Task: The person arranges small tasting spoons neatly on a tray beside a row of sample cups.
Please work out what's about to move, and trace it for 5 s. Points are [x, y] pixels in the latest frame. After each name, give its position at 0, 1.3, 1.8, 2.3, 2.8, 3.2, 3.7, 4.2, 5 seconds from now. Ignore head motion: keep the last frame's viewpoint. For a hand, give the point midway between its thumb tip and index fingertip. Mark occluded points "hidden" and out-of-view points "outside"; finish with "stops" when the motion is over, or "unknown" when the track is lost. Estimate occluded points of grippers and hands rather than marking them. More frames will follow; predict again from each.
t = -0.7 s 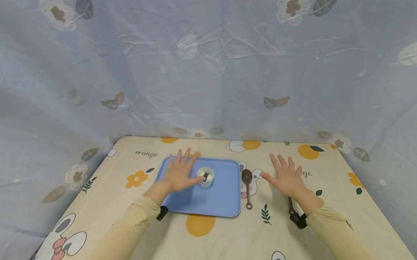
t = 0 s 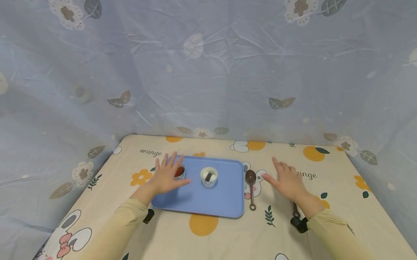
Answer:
left hand: [181, 165] [162, 172] unknown
right hand: [260, 164] [257, 166] [255, 167] [253, 169] [249, 177] [246, 179] [243, 184] stops

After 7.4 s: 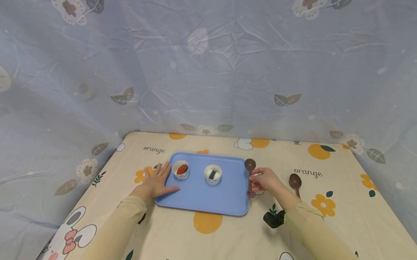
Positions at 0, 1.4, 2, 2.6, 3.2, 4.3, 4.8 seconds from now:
brown plastic spoon: [250, 177] [234, 168] [226, 167] [208, 169] [200, 171] [194, 179] [193, 183]
right hand: [242, 174] [228, 165] [219, 165] [202, 167] [194, 169] [189, 176] [188, 180]

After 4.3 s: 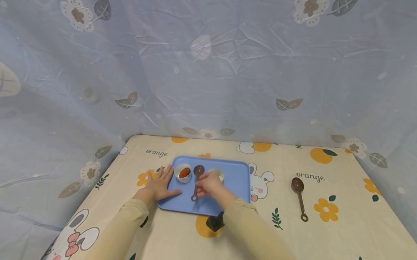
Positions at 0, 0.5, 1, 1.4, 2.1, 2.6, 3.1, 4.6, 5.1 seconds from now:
brown plastic spoon: [197, 182] [195, 186] [194, 191] stops
right hand: [192, 179] [190, 183] [189, 187] [190, 187] [188, 185] [186, 180] [190, 174] [222, 167] [236, 168]

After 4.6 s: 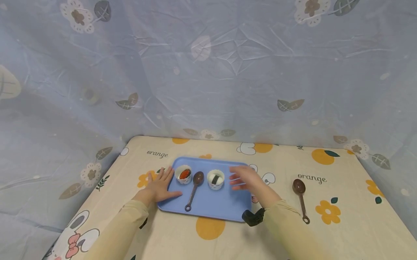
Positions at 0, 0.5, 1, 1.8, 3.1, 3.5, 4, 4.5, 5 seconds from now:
brown plastic spoon: [302, 200] [302, 200] [302, 200] [302, 200] [302, 200] [300, 202] [297, 202] [294, 201] [291, 199]
right hand: [223, 168] [236, 170] [252, 172] [280, 179] [295, 193] [291, 196] [290, 195] [286, 193] [282, 192]

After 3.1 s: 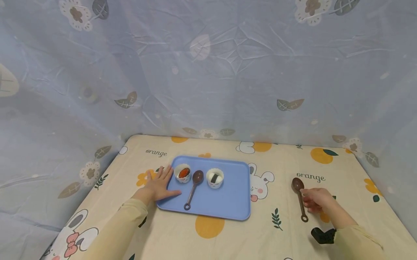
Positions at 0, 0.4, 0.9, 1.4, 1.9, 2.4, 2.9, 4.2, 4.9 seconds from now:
brown plastic spoon: [300, 199] [300, 197] [297, 197] [294, 196] [291, 194] [287, 189] [283, 188] [272, 184] [257, 182]
right hand: [294, 192] [290, 195] [289, 194] [285, 192] [281, 190] [277, 188] [273, 186] [261, 181] [248, 180]

